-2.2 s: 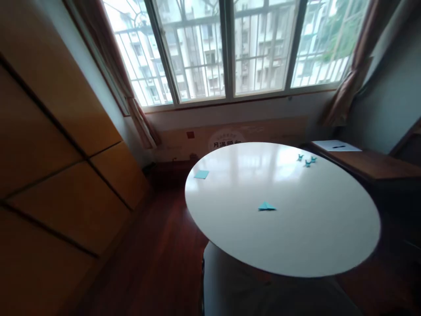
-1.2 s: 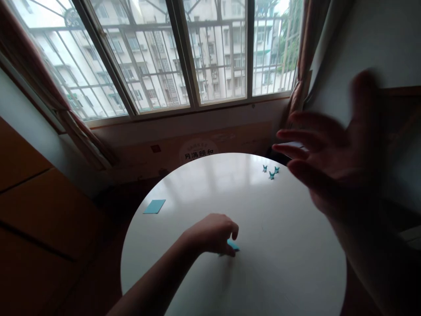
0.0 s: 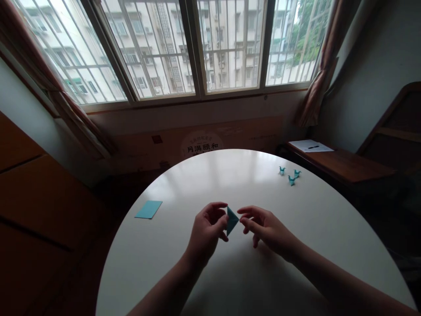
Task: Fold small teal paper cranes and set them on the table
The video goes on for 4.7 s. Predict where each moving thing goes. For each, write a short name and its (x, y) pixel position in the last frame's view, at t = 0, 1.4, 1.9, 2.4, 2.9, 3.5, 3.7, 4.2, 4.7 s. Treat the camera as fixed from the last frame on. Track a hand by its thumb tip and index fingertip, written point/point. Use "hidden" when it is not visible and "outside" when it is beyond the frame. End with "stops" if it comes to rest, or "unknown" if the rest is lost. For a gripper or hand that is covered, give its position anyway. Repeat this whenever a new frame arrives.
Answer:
partly folded teal paper: (231, 220) (240, 234) (237, 233) (238, 228) (240, 228) (242, 229) (242, 227) (236, 225) (236, 223)
left hand: (231, 216)/(228, 208) (237, 217)/(237, 213) (233, 220)/(234, 211) (236, 228)/(236, 229) (240, 227)/(240, 224) (243, 227)/(240, 223) (242, 226)/(241, 221) (234, 229)/(238, 215) (236, 223)/(236, 228)
right hand: (240, 221)/(236, 216) (238, 229)/(233, 238) (238, 229)/(235, 238) (236, 227)/(236, 233) (240, 223)/(235, 223) (241, 222)/(236, 223) (242, 221)/(237, 222) (240, 227)/(237, 219) (245, 213)/(238, 220)

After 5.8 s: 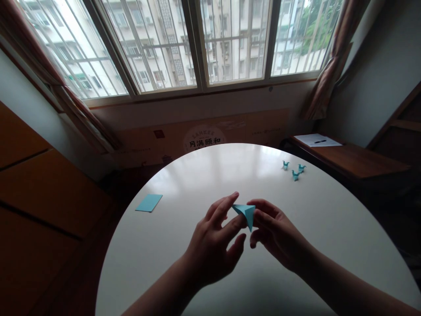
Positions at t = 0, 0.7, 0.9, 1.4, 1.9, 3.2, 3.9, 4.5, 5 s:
partly folded teal paper: (246, 214) (241, 217) (238, 216) (239, 220) (240, 219) (238, 224) (247, 226) (242, 220) (236, 225)
left hand: (239, 233)/(251, 217) (242, 222)/(241, 215) (240, 218)/(242, 220) (240, 216)/(239, 219) (239, 217)/(240, 222) (238, 215)/(237, 220) (244, 227)/(243, 233) (239, 220)/(239, 226) (237, 217)/(235, 222)
right hand: (254, 213)/(248, 205) (245, 218)/(241, 211) (242, 219)/(237, 211) (240, 221)/(234, 216) (242, 220)/(237, 215) (241, 223)/(240, 223) (243, 218)/(246, 224) (241, 220)/(239, 224) (236, 231)/(235, 233)

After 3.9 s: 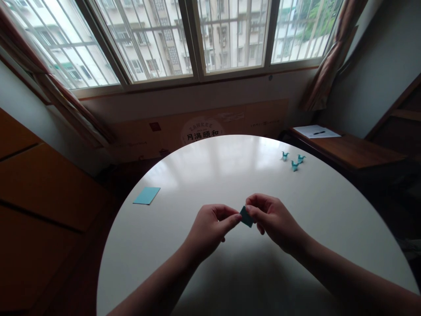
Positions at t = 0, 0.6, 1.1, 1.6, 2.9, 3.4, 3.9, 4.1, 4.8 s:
partly folded teal paper: (246, 216) (241, 210) (234, 215) (237, 204) (225, 199) (227, 200) (230, 202) (234, 207) (240, 214)
left hand: (243, 216)/(242, 222) (238, 210)/(238, 216) (235, 206)/(234, 212) (236, 205)/(235, 207) (225, 198)/(223, 201) (226, 199)/(224, 202) (231, 204)/(223, 203) (235, 210)/(225, 212) (238, 214)/(241, 207)
right hand: (242, 208)/(245, 214) (240, 209)/(238, 214) (234, 221)/(234, 223) (237, 214)/(237, 216) unknown

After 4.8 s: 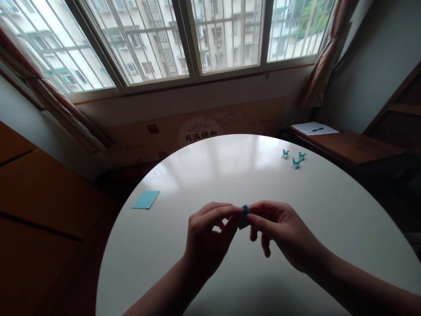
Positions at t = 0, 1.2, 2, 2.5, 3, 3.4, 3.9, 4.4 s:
partly folded teal paper: (244, 217) (244, 223) (246, 226) (246, 226) (244, 227) (242, 226) (244, 231) (245, 215)
left hand: (242, 217)/(245, 209) (244, 217)/(243, 218) (243, 218)/(239, 222) (244, 218)/(245, 222) (245, 219)/(244, 224) (243, 217)/(242, 222) (246, 223)/(243, 232) (248, 219)/(242, 208)
right hand: (246, 222)/(238, 214) (243, 228)/(239, 223) (246, 219)/(242, 222) (246, 214)/(245, 221) (246, 228)/(243, 218) (247, 227)/(242, 217) (246, 222)/(244, 222) (248, 215)/(250, 215)

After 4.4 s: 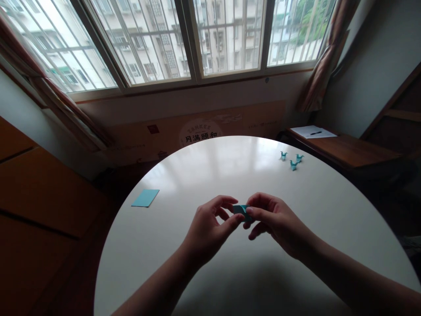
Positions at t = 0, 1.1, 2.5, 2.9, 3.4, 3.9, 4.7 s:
left hand: (245, 215)/(239, 206) (244, 212)/(243, 216) (239, 210)/(237, 211) (238, 206)/(236, 210) (235, 204)/(233, 200) (241, 209)/(241, 215) (242, 209)/(240, 218)
right hand: (245, 211)/(246, 212) (241, 220)/(246, 213) (240, 220)/(238, 207) (242, 217)/(239, 199) (244, 214)/(242, 199) (240, 217)/(240, 204) (237, 222)/(240, 225)

